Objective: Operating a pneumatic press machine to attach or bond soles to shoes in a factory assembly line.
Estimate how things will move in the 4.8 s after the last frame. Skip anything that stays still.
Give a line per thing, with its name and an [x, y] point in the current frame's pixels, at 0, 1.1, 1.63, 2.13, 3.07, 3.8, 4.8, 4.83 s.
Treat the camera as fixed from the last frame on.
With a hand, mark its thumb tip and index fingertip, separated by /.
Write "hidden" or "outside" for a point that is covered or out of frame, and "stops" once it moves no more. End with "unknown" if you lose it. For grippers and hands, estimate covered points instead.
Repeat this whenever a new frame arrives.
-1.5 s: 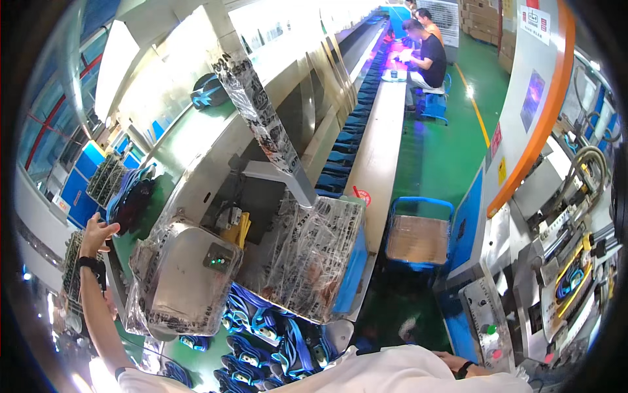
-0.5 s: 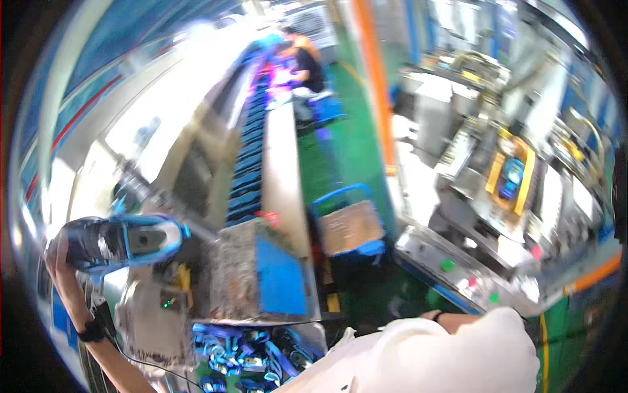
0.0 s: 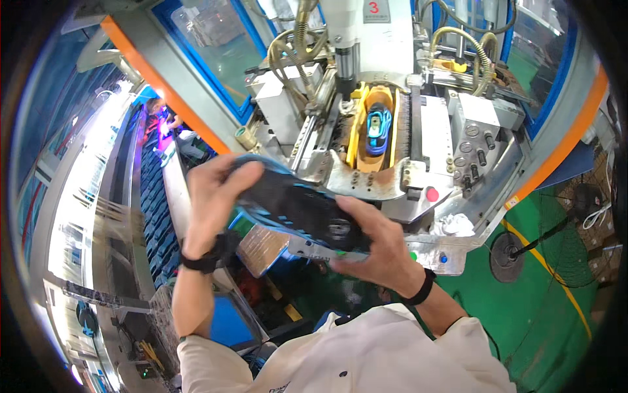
black and blue sneaker: [297, 208] [453, 131] [376, 129] [358, 127] hidden hidden hidden hidden
black and blue sneaker: [378, 130] [368, 130] [265, 199] [247, 253] outside outside hidden hidden
left hand: [254, 168]/[256, 165] [366, 132]/[370, 133] [249, 230]/[255, 219] [248, 287]/[244, 281] outside outside outside outside
right hand: [340, 255]/[348, 199] [469, 137]/[476, 128] [380, 118]/[389, 112] [348, 163]/[349, 148] [248, 231]/[247, 227] [102, 377]/outside unknown

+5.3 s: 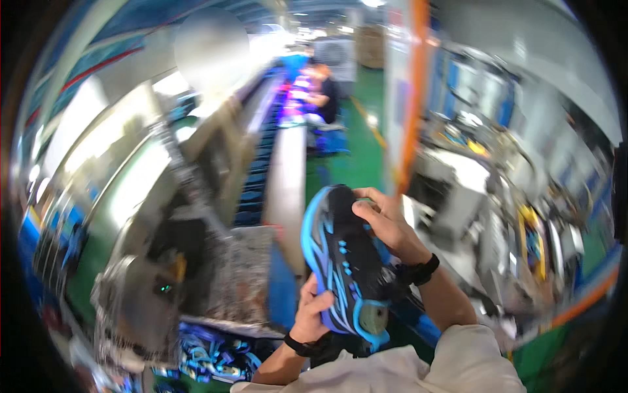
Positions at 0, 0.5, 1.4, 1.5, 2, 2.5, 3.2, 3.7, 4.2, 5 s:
black and blue sneaker: [345, 263] [511, 264] [523, 235] [509, 233] [505, 223] [503, 229] hidden hidden hidden hidden
black and blue sneaker: hidden hidden [489, 251] [469, 260] [382, 288] [360, 332] [231, 391] [233, 388] [237, 388] hidden
black and blue sneaker: hidden hidden hidden hidden hidden hidden hidden [65, 271] [66, 275] [78, 230]
left hand: [330, 292]/[335, 264] [511, 256]/[501, 239] [494, 243]/[494, 242] [479, 247]/[476, 245] [409, 286]/[406, 285] [370, 356]/[364, 355] outside [242, 390]/outside [240, 390]/outside outside
right hand: [353, 204]/[350, 196] [517, 280]/[520, 276] [531, 224]/[539, 225] [515, 222]/[522, 223] [495, 235]/[497, 228] [431, 286]/[429, 282] [268, 188]/[265, 183] [78, 225]/[68, 219] [67, 282]/[54, 270] [78, 183]/[82, 182]

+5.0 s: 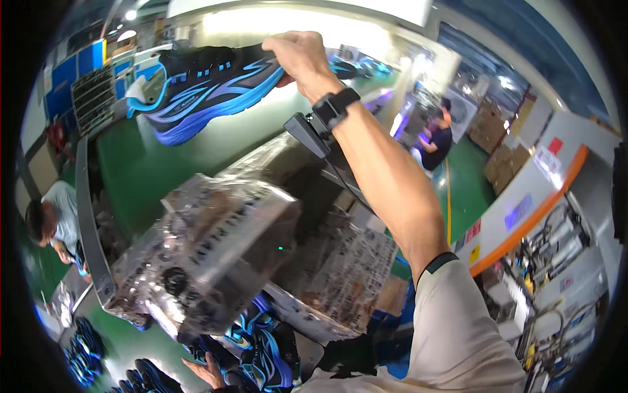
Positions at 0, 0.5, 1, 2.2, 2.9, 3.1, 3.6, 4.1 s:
black and blue sneaker: [208, 90] [461, 319] [511, 368] [500, 348] [510, 344] hidden hidden hidden
black and blue sneaker: hidden [521, 354] [521, 354] [483, 320] [416, 376] [379, 391] [188, 344] [146, 275]
left hand: [208, 354]/[182, 358] [449, 306]/[457, 307] [518, 367]/[519, 353] [462, 333]/[466, 316] [400, 387]/[398, 379] outside [188, 346]/[185, 350] [152, 279]/[142, 281]
right hand: [265, 42]/[265, 47] [510, 257]/[501, 252] [507, 379]/[511, 374] [508, 342]/[514, 344] [437, 356]/[439, 353] [442, 349]/[444, 345] [401, 142]/[399, 129] [286, 74]/[293, 67]

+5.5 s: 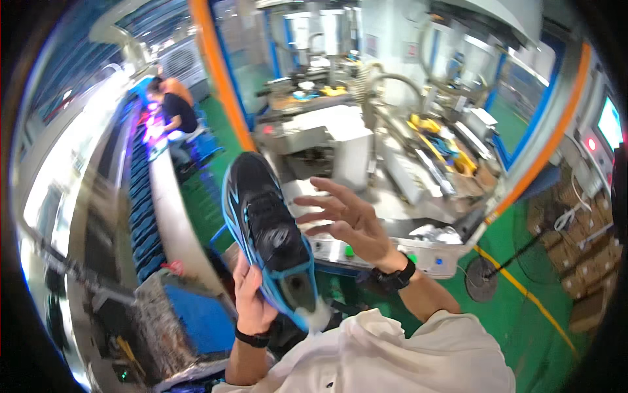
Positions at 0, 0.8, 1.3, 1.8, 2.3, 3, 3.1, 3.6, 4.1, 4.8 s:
black and blue sneaker: [270, 236] [489, 192] [429, 133] [392, 155] [392, 148] hidden hidden hidden hidden hidden
black and blue sneaker: hidden [397, 138] [389, 161] [294, 218] [315, 296] [287, 375] [287, 389] outside outside outside
black and blue sneaker: [262, 382] [262, 382] [262, 382] [262, 382] [262, 382] [262, 382] [262, 382] [265, 376] [261, 360] [266, 356]
left hand: [264, 268]/[270, 233] [407, 152]/[391, 148] [381, 166]/[383, 169] [299, 240]/[293, 238] [323, 307]/[324, 308] [305, 386]/[308, 382] outside outside outside outside
right hand: [324, 233]/[313, 178] [497, 196]/[505, 191] [436, 127]/[446, 123] [393, 143]/[403, 132] [346, 222]/[342, 220] [289, 277]/[284, 276] [274, 316]/[270, 316] [297, 391]/[285, 378] [276, 364]/[256, 352] outside/[255, 381]

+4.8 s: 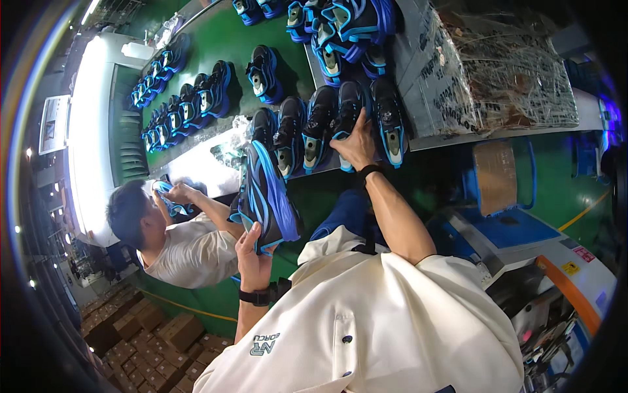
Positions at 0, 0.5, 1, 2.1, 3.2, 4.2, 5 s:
black and blue sneaker: hidden hidden hidden hidden outside [465, 385] [507, 360]
black and blue sneaker: [267, 198] [315, 148] [365, 107] [374, 115] hidden hidden hidden
black and blue sneaker: hidden hidden hidden hidden [492, 380] outside [472, 381]
left hand: [255, 224]/[260, 223] [303, 182]/[306, 178] [365, 118]/[350, 125] [371, 126]/[354, 91] [508, 349]/[502, 352] [465, 373]/[467, 366] [474, 320]/[484, 310]
right hand: [335, 138]/[369, 108] [347, 160]/[363, 134] [440, 231]/[445, 223] unknown

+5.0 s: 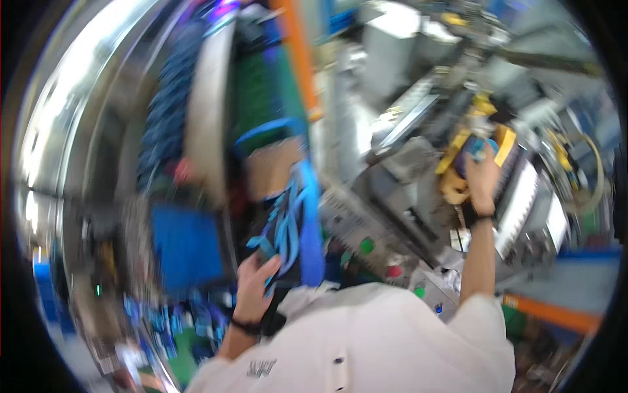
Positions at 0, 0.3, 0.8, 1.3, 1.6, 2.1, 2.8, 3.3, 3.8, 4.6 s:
black and blue sneaker: [292, 231] [265, 295] [196, 356] [168, 337] [171, 326] [176, 320] [168, 321] [163, 321] hidden hidden
black and blue sneaker: [478, 154] [471, 165] [471, 165] hidden hidden hidden hidden hidden hidden hidden
black and blue sneaker: hidden hidden hidden hidden hidden [58, 293] [63, 291] hidden [123, 277] [500, 276]
left hand: [283, 272]/[281, 255] [275, 296]/[279, 289] [227, 342]/[232, 342] [195, 329]/[199, 326] [189, 316]/[195, 315] [199, 314]/[208, 323] [207, 314]/[215, 318] [193, 324]/[196, 327] [128, 312]/[141, 272] [481, 182]/[468, 169]
right hand: [468, 158]/[477, 149] [365, 222]/[363, 214] [356, 204]/[355, 196] [268, 219]/[264, 215] [271, 235]/[269, 233] [93, 214]/[91, 211] [66, 290]/[58, 300] unknown

